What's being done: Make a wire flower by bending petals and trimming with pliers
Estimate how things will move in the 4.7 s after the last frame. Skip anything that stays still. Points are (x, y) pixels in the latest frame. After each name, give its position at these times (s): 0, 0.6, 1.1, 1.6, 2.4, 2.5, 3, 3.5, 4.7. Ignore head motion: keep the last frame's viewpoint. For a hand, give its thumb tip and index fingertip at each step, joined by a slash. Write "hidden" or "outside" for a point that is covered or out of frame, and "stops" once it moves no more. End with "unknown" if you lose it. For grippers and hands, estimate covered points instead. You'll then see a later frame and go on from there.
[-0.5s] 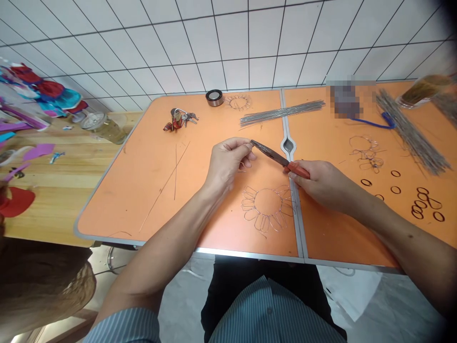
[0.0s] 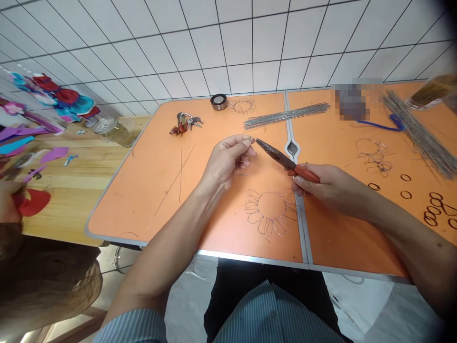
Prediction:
right hand: (294, 179)/(299, 189) (294, 181)/(300, 188) (292, 181)/(296, 187) (288, 180)/(294, 191) (288, 181)/(292, 192) (288, 181)/(292, 192) (285, 180)/(303, 197) (284, 182)/(296, 198) (287, 176)/(287, 185)

